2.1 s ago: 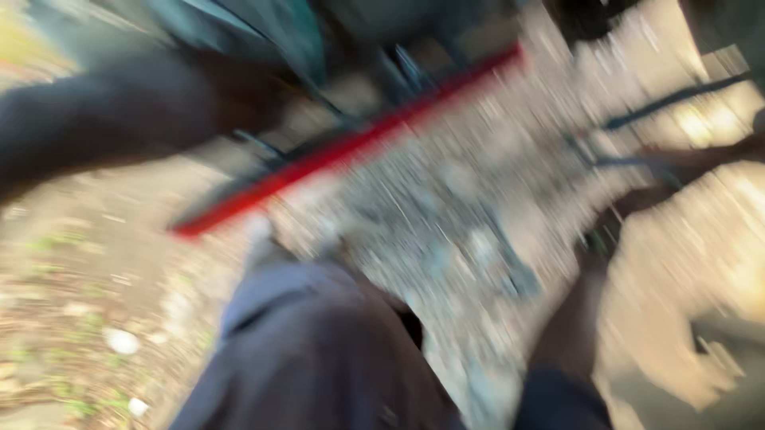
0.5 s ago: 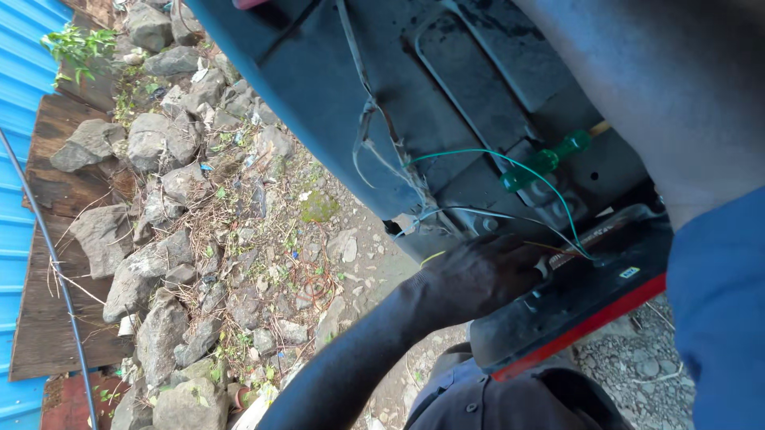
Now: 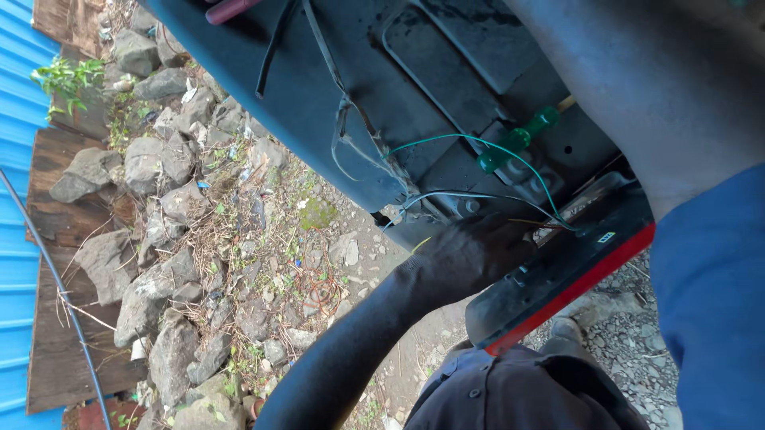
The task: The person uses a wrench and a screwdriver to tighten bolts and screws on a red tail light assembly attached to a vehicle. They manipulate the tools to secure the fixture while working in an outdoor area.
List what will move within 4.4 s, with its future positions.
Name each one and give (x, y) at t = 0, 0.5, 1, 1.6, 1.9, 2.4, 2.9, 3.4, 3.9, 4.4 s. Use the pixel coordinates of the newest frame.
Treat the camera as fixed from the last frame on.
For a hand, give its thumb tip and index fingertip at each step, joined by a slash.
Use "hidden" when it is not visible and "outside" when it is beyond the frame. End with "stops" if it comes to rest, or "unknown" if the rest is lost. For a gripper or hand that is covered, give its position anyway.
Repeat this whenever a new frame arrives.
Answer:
silver open-ended wrench: hidden hidden (562, 351) (566, 356) (566, 357) (567, 363) (570, 367) hidden hidden hidden
left hand: (512, 261)/(523, 248) (506, 265)/(511, 258) (506, 263)/(525, 249) (502, 274)/(516, 255) (510, 270)/(524, 252) (510, 274)/(526, 250) (505, 273)/(524, 252) (520, 278)/(522, 266) (520, 281)/(536, 258) (522, 278)/(537, 257)

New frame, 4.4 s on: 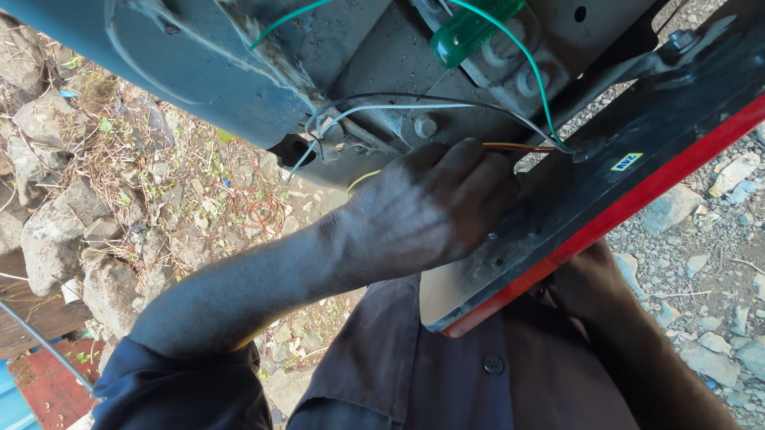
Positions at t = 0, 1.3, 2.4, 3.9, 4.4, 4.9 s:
silver open-ended wrench: hidden (630, 281) (345, 101) (360, 202) (435, 174) (360, 120)
left hand: (483, 208)/(503, 180) (506, 415)/(557, 360) (398, 88)/(362, 27) (380, 207)/(373, 189) (420, 193)/(437, 137) (342, 90)/(375, 104)
right hand: (535, 236)/(520, 221) (724, 236)/(626, 227) (512, 183)/(482, 158) (525, 221)/(504, 195) (528, 213)/(511, 194) (527, 197)/(497, 187)

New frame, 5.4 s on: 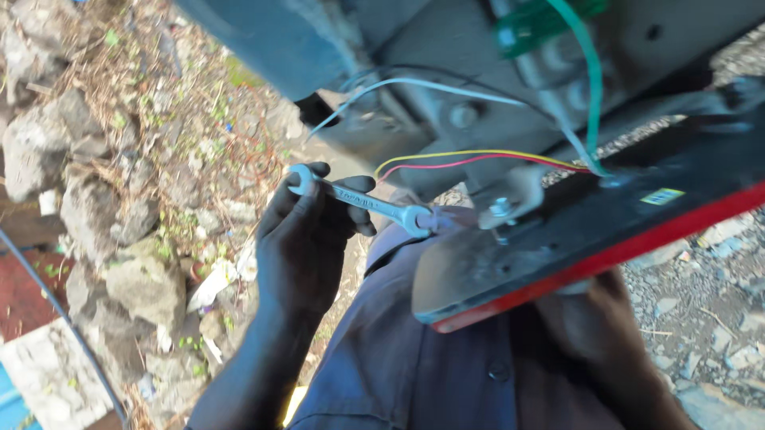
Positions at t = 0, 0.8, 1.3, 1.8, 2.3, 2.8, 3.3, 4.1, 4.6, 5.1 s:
silver open-ended wrench: (361, 201) (363, 226) (429, 210) (448, 245) (445, 219) (471, 204) (515, 192) (514, 217) (509, 196) hidden
left hand: (307, 187)/(329, 170) (327, 208)/(339, 197) (390, 250)/(406, 212) (443, 275)/(429, 267) (399, 246)/(408, 209) (437, 244)/(422, 203) (490, 231)/(547, 205) (488, 219)/(508, 212) (538, 202)/(523, 180) (615, 142)/(568, 117)
right hand: (575, 269)/(550, 240) (593, 262)/(577, 247) (566, 271)/(550, 242) (571, 314)/(552, 280) (434, 248)/(466, 218) (443, 262)/(476, 233) (447, 262)/(481, 232) (469, 254)/(502, 223) (469, 254)/(503, 222) (456, 245)/(491, 214)

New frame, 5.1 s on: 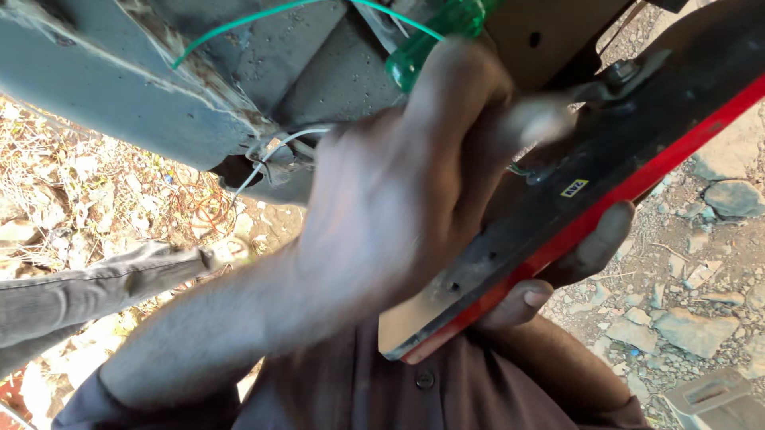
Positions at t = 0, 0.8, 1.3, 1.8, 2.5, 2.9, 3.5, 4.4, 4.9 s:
red-handled pliers: hidden hidden hidden hidden hidden hidden (301, 139) (527, 63) (571, 131)
left hand: (515, 153)/(472, 135) (608, 96)/outside (435, 331)/(402, 313) (357, 310)/(351, 291) (386, 302)/(393, 284) (41, 132)/(2, 99) outside (499, 160)/(485, 150) (587, 189)/(619, 176)
right hand: (417, 257)/(441, 220) (421, 262)/(446, 222) (403, 274)/(428, 233) (450, 249)/(479, 211) (508, 358)/(533, 312) (483, 284)/(521, 242) (468, 173)/(514, 108) (570, 206)/(632, 113) (561, 182)/(613, 102)

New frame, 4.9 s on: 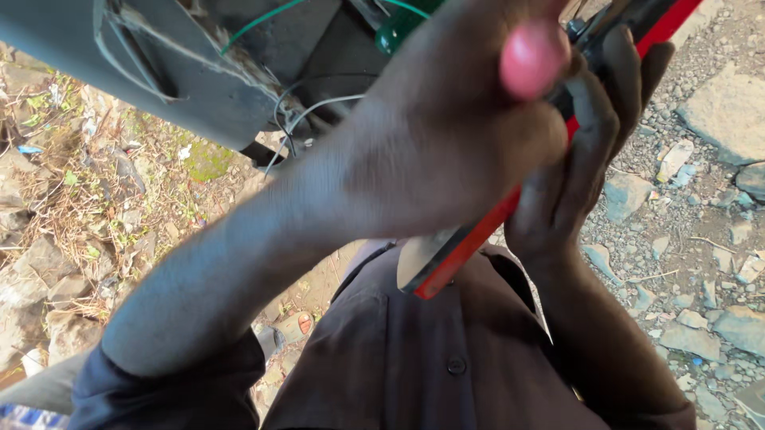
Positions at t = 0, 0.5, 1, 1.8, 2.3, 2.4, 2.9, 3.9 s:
red-handled pliers: (534, 60) (547, 105) (538, 74) (382, 252) (375, 234) (434, 112) (407, 139) (390, 162)
left hand: (560, 113)/(583, 91) (539, 153)/(575, 142) (541, 137)/(571, 130) (389, 2)/outside (420, 67)/(455, 13) (460, 114)/(488, 33) (401, 212)/(401, 146) (414, 210)/(438, 117)
right hand: (546, 130)/(583, 53) (519, 153)/(566, 109) (560, 143)/(564, 95) (567, 160)/(558, 91) (561, 159)/(546, 97) (560, 155)/(543, 92) (556, 161)/(537, 98) (555, 158)/(539, 99)

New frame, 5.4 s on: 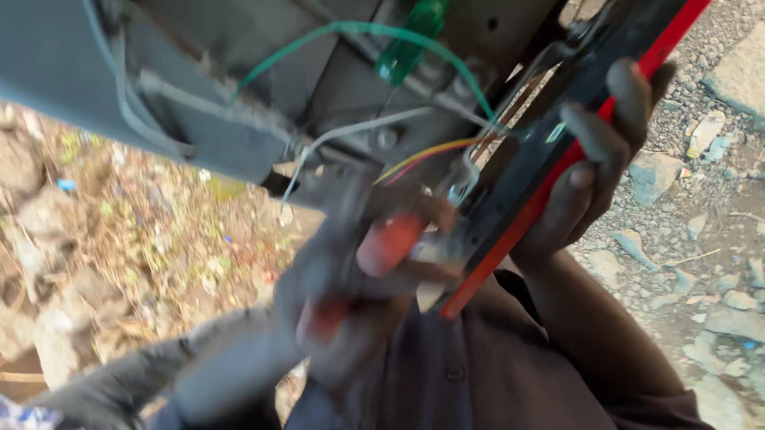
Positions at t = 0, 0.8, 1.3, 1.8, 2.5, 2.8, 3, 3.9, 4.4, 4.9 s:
red-handled pliers: (377, 257) (498, 38) (505, 70) (506, 124) (410, 335) (516, 104) (417, 289) (353, 173) (302, 214) (396, 303)
left hand: (460, 260)/(468, 193) (539, 89)/(532, 116) (602, 105)/(597, 76) (561, 195)/(596, 56) (460, 333)/(485, 299) (507, 209)/(536, 107) (458, 270)/(487, 200) (380, 207)/(409, 157) (347, 228)/(362, 210) (432, 323)/(440, 288)
right hand: (576, 181)/(583, 115) (599, 169)/(591, 104) (569, 164)/(548, 112) (557, 159)/(539, 109) (574, 186)/(566, 133) (571, 167)/(568, 116) (563, 178)/(562, 130) (586, 167)/(586, 113) (495, 180)/(491, 160) (467, 182)/(481, 186)

